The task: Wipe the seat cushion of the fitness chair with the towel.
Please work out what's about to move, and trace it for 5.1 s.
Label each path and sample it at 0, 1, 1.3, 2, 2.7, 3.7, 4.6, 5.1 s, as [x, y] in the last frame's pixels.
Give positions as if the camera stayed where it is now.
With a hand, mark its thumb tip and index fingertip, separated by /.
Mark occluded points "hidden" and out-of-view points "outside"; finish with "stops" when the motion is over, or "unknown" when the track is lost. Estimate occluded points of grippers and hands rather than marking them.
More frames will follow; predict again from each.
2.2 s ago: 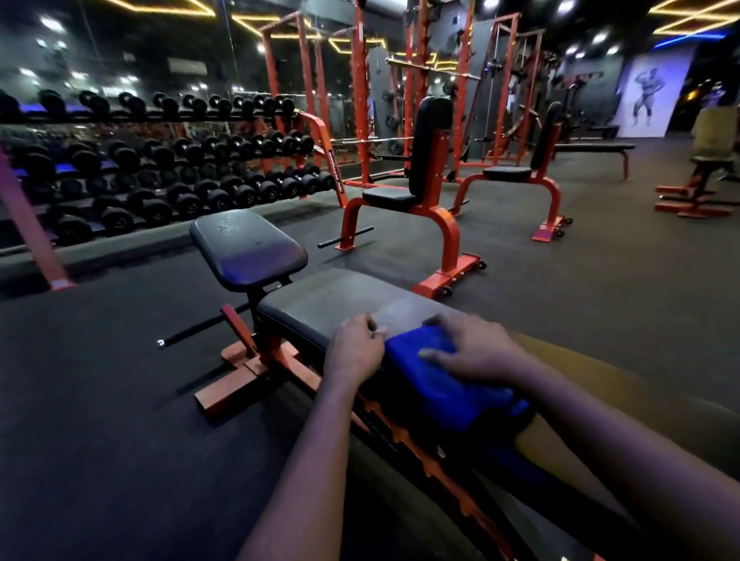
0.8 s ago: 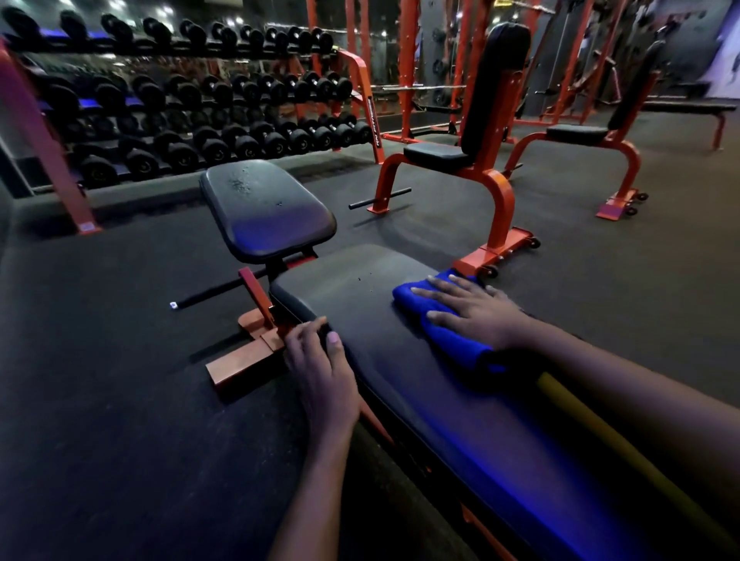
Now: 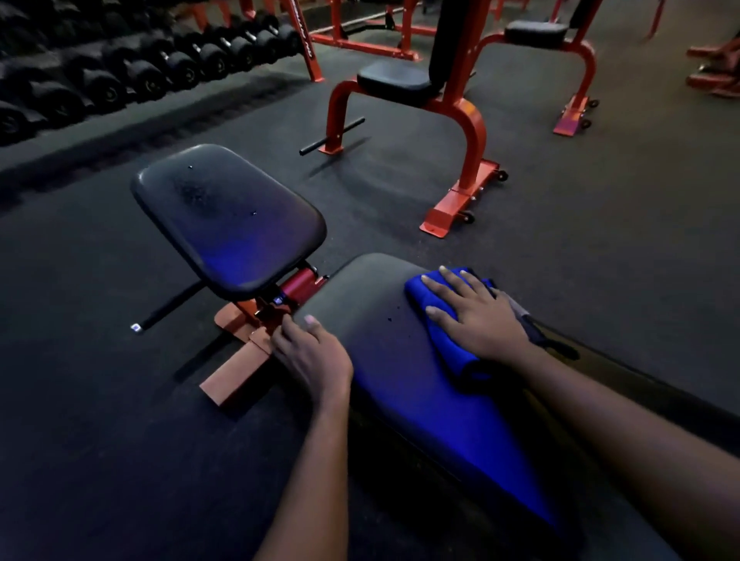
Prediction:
blue towel with black trim: [460, 322] [428, 298] [404, 286] [360, 303] [340, 328] [367, 351] [413, 371] [410, 370]
left hand: [305, 320]/[288, 318] [298, 319]/[284, 312] [297, 320]/[284, 309] [289, 325]/[275, 322] [265, 335]/[273, 335] [386, 346]/[354, 323] [435, 384]/[414, 337] [412, 368]/[410, 324]
right hand: [429, 308]/[427, 278] [403, 288]/[389, 269] [381, 281]/[364, 266] [328, 309]/[312, 291] [297, 322]/[288, 306] [452, 268]/[463, 287] [465, 273]/[473, 289] [559, 316]/[572, 342]

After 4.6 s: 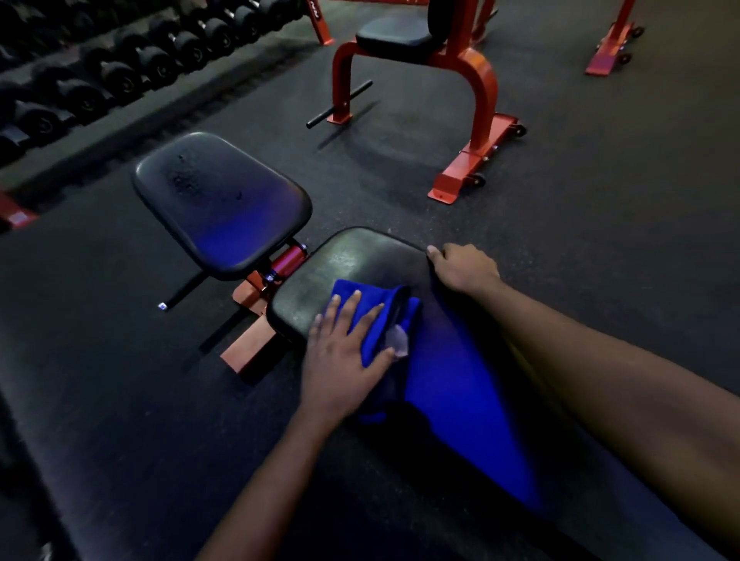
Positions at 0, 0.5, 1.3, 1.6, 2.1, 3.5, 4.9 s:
blue towel with black trim: [372, 341] [371, 340] [374, 341] [352, 332] [310, 306] [375, 270] [376, 324]
left hand: [390, 353]/[376, 310] [370, 338]/[375, 298] [405, 335]/[386, 307] [361, 334]/[352, 302] [330, 299]/[303, 278] [404, 267]/[394, 238] [276, 317]/[276, 302]
right hand: [432, 246]/[446, 260] [523, 284]/[543, 309] [524, 283]/[544, 308] [506, 271]/[520, 289] [454, 255]/[467, 277] [461, 249]/[465, 264] [340, 322]/[332, 294]

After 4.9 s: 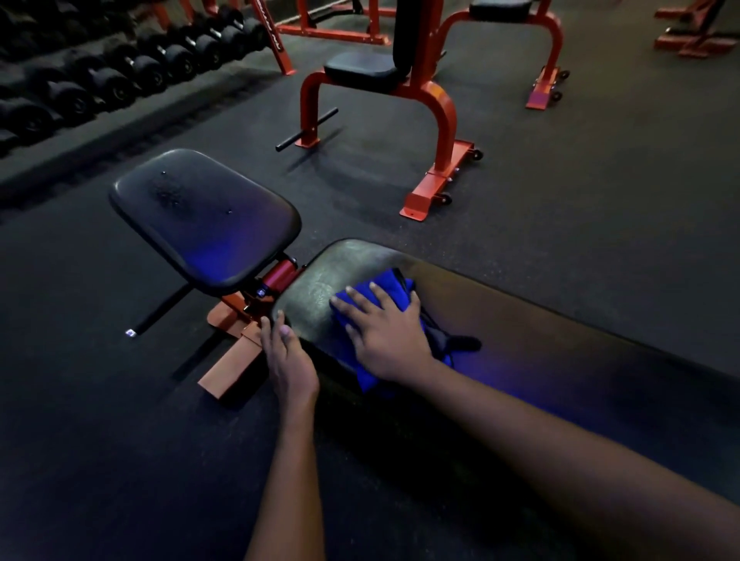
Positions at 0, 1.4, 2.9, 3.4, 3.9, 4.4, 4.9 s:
blue towel with black trim: [384, 326] [433, 271] [370, 261] [353, 249] [344, 252] [324, 265] [292, 296]
left hand: [281, 326]/[278, 312] [307, 301]/[275, 312] [268, 291]/[258, 305] [265, 286]/[271, 296] [260, 288]/[269, 297] [194, 294]/[188, 295] [191, 280]/[190, 280]
right hand: [349, 326]/[338, 299] [414, 248]/[420, 264] [348, 231]/[355, 233] [316, 238]/[318, 244] [305, 242]/[312, 246] [272, 271]/[282, 274] [243, 315]/[248, 314]

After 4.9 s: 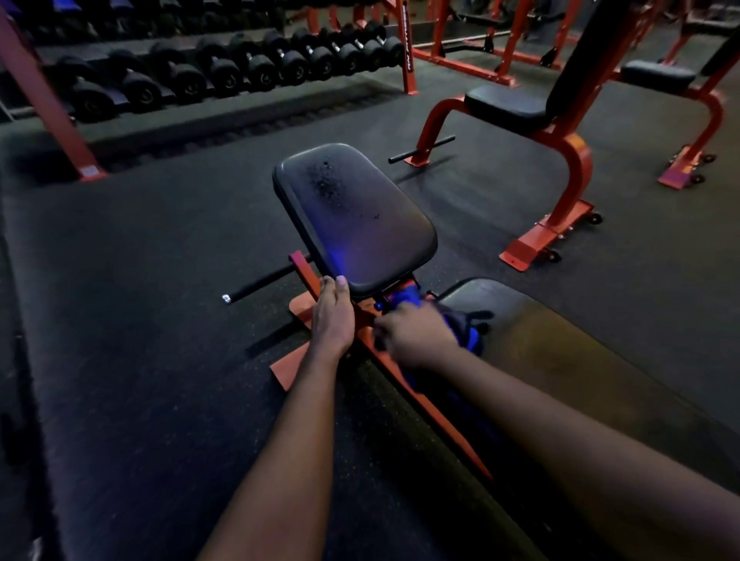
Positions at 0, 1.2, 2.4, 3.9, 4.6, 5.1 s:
blue towel with black trim: [434, 326] [507, 429] outside outside outside outside
left hand: [339, 279]/[329, 277] [393, 329]/[397, 334] [507, 490]/[503, 451] outside outside outside
right hand: [380, 331]/[380, 330] [477, 468]/[441, 429] outside outside outside outside

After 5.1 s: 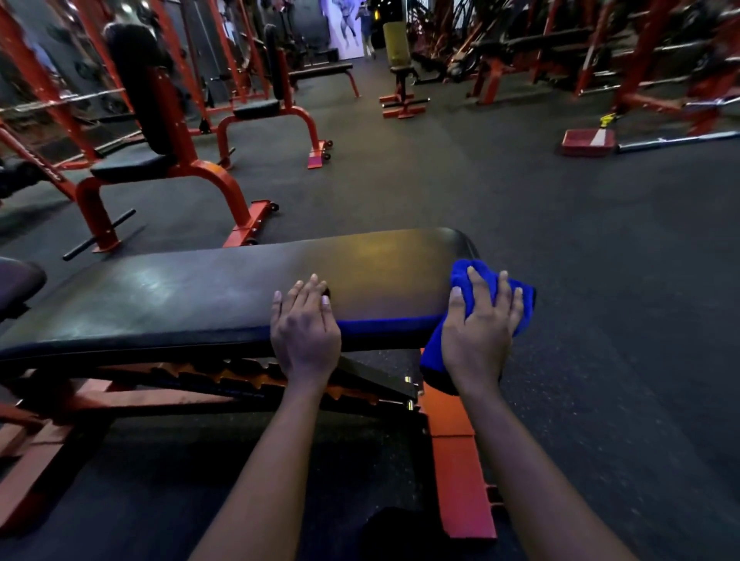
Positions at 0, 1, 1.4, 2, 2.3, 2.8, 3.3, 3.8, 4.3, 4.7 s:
blue towel with black trim: [479, 318] [483, 285] [468, 256] [432, 235] [427, 243] [423, 241] [381, 246] [324, 251] [264, 257] [246, 255]
left hand: [321, 299]/[319, 285] [326, 302]/[323, 288] [340, 247]/[339, 253] [337, 227]/[333, 239] [335, 227]/[333, 238] [329, 222]/[330, 238] [289, 226]/[284, 248] [172, 249]/[166, 253] [86, 299]/[63, 314] [63, 304]/[36, 316]
right hand: [457, 291]/[472, 271] [472, 249]/[479, 244] [455, 226]/[455, 226] [402, 218]/[408, 230] [399, 223]/[413, 228] [391, 223]/[404, 232] [339, 224]/[345, 236] [287, 230]/[297, 243] [220, 230]/[236, 247] [194, 231]/[211, 246]

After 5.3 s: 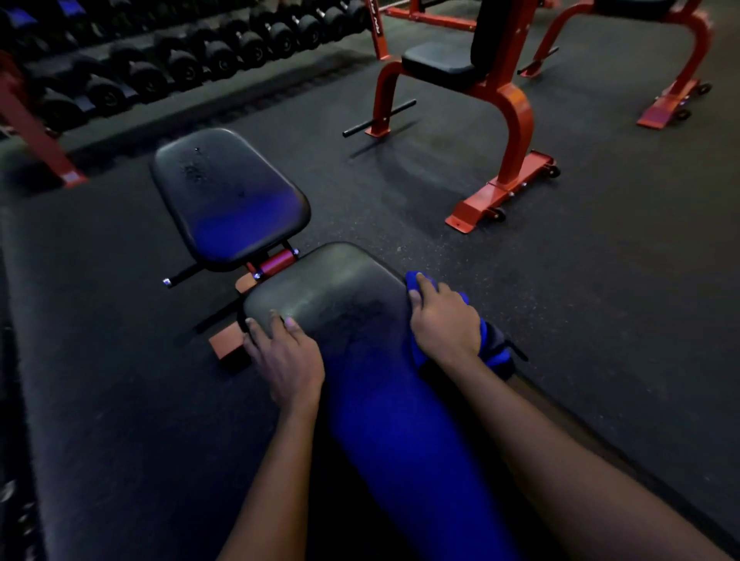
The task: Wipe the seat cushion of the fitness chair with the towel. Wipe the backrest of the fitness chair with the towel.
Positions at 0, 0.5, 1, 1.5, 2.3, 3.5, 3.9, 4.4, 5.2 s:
blue towel with black trim: [457, 332] [405, 322] [354, 316] [429, 315] [354, 277] [318, 297] [262, 270] [255, 189] [219, 159]
left hand: [286, 321]/[273, 312] [245, 306]/[237, 294] [243, 310]/[240, 298] [247, 296]/[236, 292] [232, 304]/[233, 294] [228, 302]/[229, 300] [145, 237]/[187, 241] [149, 150]/[171, 162] [147, 139]/[164, 141]
right hand: [416, 292]/[422, 282] [355, 305]/[356, 280] [304, 309]/[301, 288] [411, 275]/[417, 283] [307, 272]/[300, 257] [274, 302]/[263, 287] [252, 226]/[238, 207] [246, 139]/[233, 124] [188, 135]/[193, 117]

